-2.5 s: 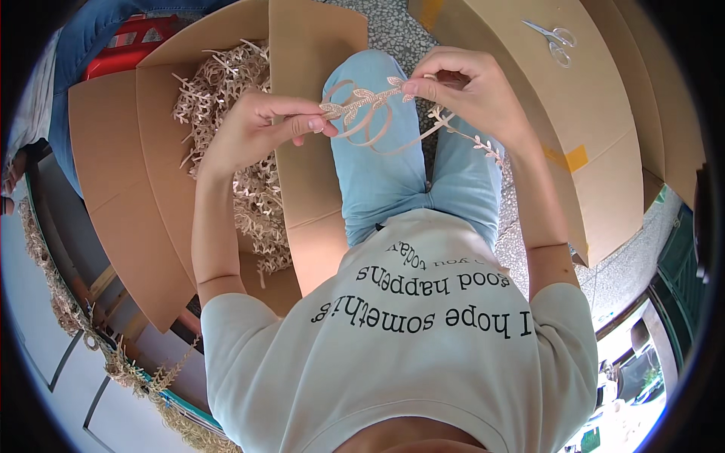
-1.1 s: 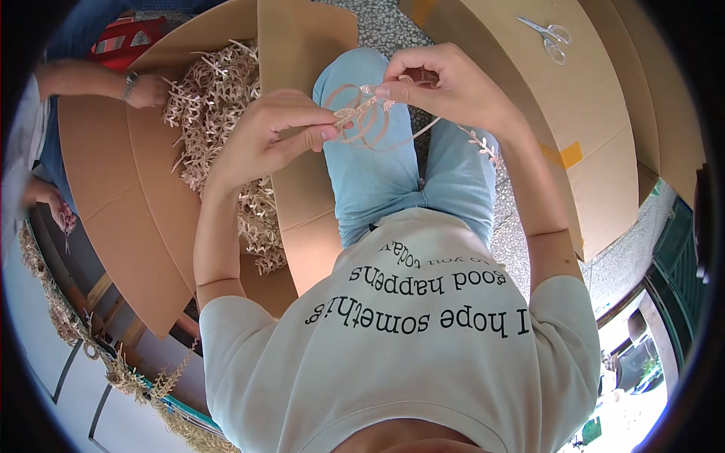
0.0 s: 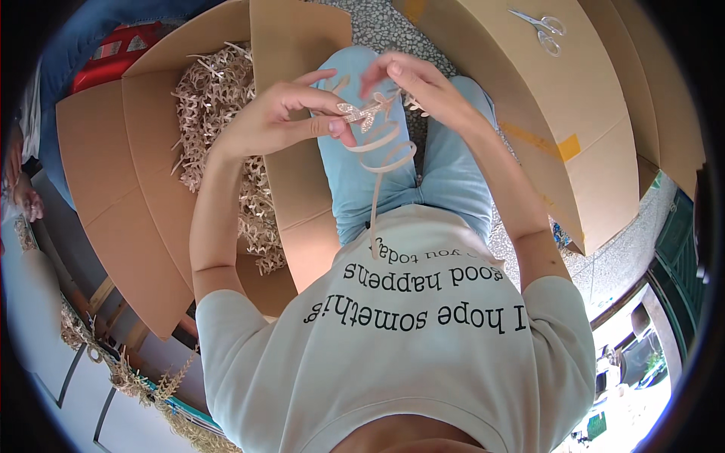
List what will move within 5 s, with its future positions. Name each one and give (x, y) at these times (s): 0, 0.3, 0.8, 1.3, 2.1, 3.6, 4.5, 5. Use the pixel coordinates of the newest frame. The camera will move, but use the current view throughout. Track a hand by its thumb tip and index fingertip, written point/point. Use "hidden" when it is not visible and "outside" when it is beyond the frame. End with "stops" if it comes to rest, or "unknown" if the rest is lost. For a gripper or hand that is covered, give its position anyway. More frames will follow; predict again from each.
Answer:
rose-gold leaf-patterned spiral strap: (374, 120) (364, 112) (365, 110) (363, 120) (368, 122) (367, 125) (370, 138) (370, 123)
left hand: (341, 129)/(352, 127) (327, 125)/(339, 123) (325, 127)/(333, 129) (323, 142)/(332, 139) (343, 140)/(357, 131) (332, 142)/(342, 132) (335, 165)/(351, 157) (349, 142)/(360, 140)
right hand: (383, 77)/(379, 89) (413, 107)/(412, 91) (407, 93)/(407, 88) (395, 96)/(396, 86) (390, 110)/(390, 104) (425, 128)/(418, 116) (396, 116)/(393, 106) (393, 108)/(391, 100)

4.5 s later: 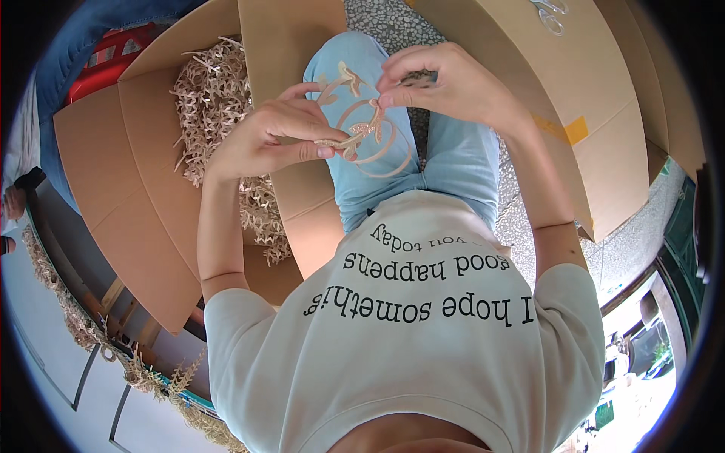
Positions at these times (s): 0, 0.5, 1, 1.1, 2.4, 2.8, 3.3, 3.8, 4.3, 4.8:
rose-gold leaf-patterned spiral strap: (365, 126) (364, 110) (366, 121) (367, 121) (391, 127) (411, 125) (402, 146) (383, 169) (389, 134) (392, 135)
left hand: (330, 156)/(346, 146) (343, 131)/(355, 129) (336, 143)/(350, 140) (337, 146)/(350, 142) (365, 147)/(375, 137) (384, 143)/(394, 134) (360, 181)/(371, 168) (347, 206)/(371, 182) (366, 163)/(370, 153) (362, 153)/(380, 127)
right hand: (391, 102)/(389, 91) (388, 94)/(386, 86) (408, 113)/(408, 111) (407, 114)/(406, 110) (418, 107)/(420, 116) (501, 120)/(498, 117) (475, 121)/(477, 112) (438, 140)/(451, 135) (468, 128)/(479, 123) (488, 159)/(503, 146)

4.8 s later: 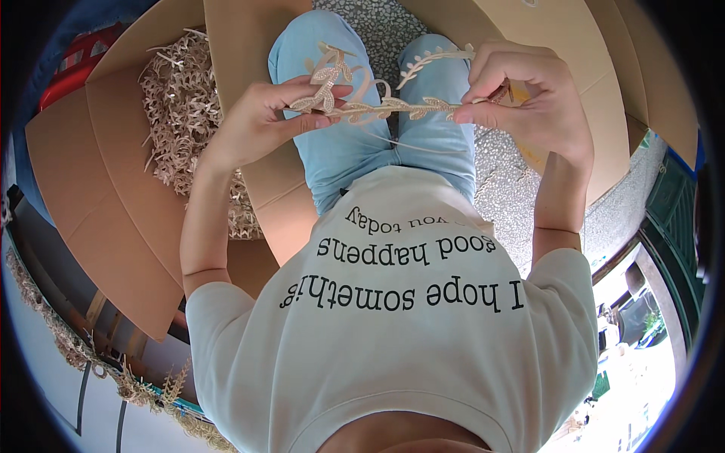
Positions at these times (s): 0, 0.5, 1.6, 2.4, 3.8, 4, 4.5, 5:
rose-gold leaf-patterned spiral strap: (358, 102) (353, 100) (344, 107) (338, 95) (332, 68) (336, 72) (343, 82) (342, 74)
left hand: (328, 124)/(346, 96) (323, 133)/(339, 118) (319, 165)/(337, 138) (332, 136)/(338, 127) (323, 108)/(325, 94) (324, 117)/(330, 102) (319, 126)/(329, 104) (339, 112)/(344, 94)
right hand: (463, 119)/(478, 103) (452, 60)/(461, 55) (375, 104)/(400, 84) (381, 75)/(385, 62) (398, 47)/(411, 37) (393, 49)/(406, 36) (380, 83)/(382, 71) (373, 48)/(375, 38)

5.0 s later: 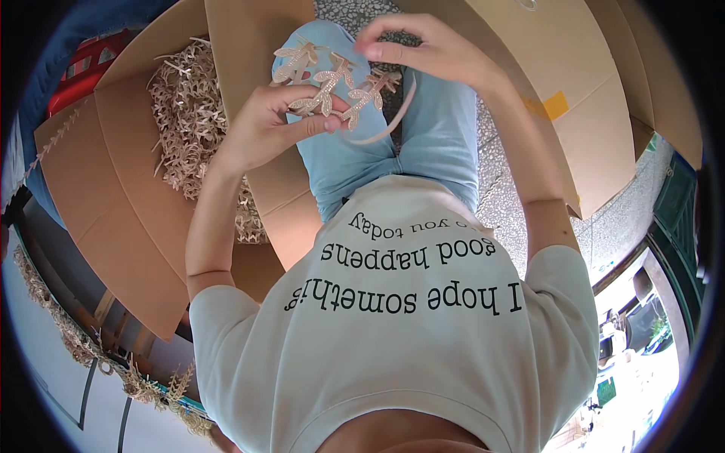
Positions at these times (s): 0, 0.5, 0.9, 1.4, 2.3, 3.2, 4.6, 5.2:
rose-gold leaf-patterned spiral strap: (339, 88) (336, 92) (335, 99) (338, 109) (339, 79) (340, 87) (344, 75) (336, 62)
left hand: (336, 127)/(341, 108) (329, 127)/(339, 104) (333, 143)/(344, 128) (329, 153)/(342, 137) (355, 117)/(362, 98) (351, 117)/(361, 94) (328, 127)/(343, 98) (353, 105)/(350, 87)
right hand: (369, 62)/(371, 51) (408, 80)/(417, 71) (394, 74)/(405, 70) (382, 98)/(378, 84) (384, 37)/(378, 57) (460, 18)/outside (379, 56)/(376, 32) (412, 19)/(397, 12)

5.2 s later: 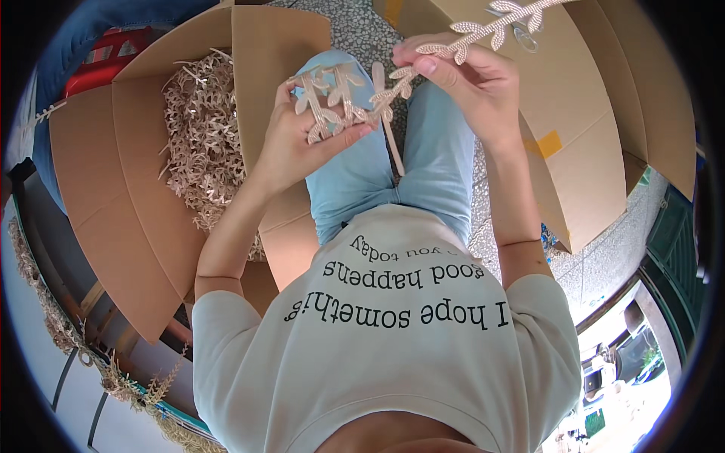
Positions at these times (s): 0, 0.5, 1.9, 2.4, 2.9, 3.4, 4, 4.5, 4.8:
rose-gold leaf-patterned spiral strap: (352, 96) (356, 109) (354, 87) (351, 99) (343, 86) (344, 85) (345, 93) (342, 109) (339, 114)
left hand: (363, 137)/(361, 120) (360, 148)/(367, 135) (367, 126)/(362, 112) (361, 138)/(361, 129) (346, 131)/(352, 114) (360, 121)/(358, 106) (362, 129)/(363, 119) (358, 147)/(361, 138) (358, 147)/(358, 142)
right hand: (423, 63)/(411, 56) (394, 71)/(385, 63) (424, 47)/(418, 40) (407, 51)/(399, 49) (387, 72)/(375, 64) (387, 76)/(382, 57) (394, 68)/(384, 52) (404, 58)/(385, 53) (402, 61)/(383, 59)

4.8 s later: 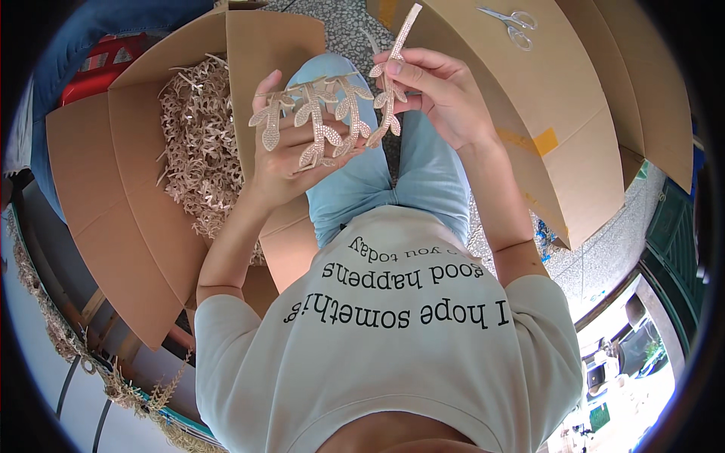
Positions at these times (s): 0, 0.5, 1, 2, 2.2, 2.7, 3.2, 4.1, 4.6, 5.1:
rose-gold leaf-patterned spiral strap: (334, 117) (337, 126) (333, 131) hidden hidden hidden outside outside hidden hidden
left hand: (354, 150)/(354, 145) (356, 157)/(354, 154) (353, 165)/(352, 161) unknown
right hand: (396, 63)/(377, 61) (401, 55)/(387, 38) (402, 59)/(390, 44) (423, 83)/(410, 88) (421, 74)/(408, 77) (479, 68)/(468, 69) outside outside unknown

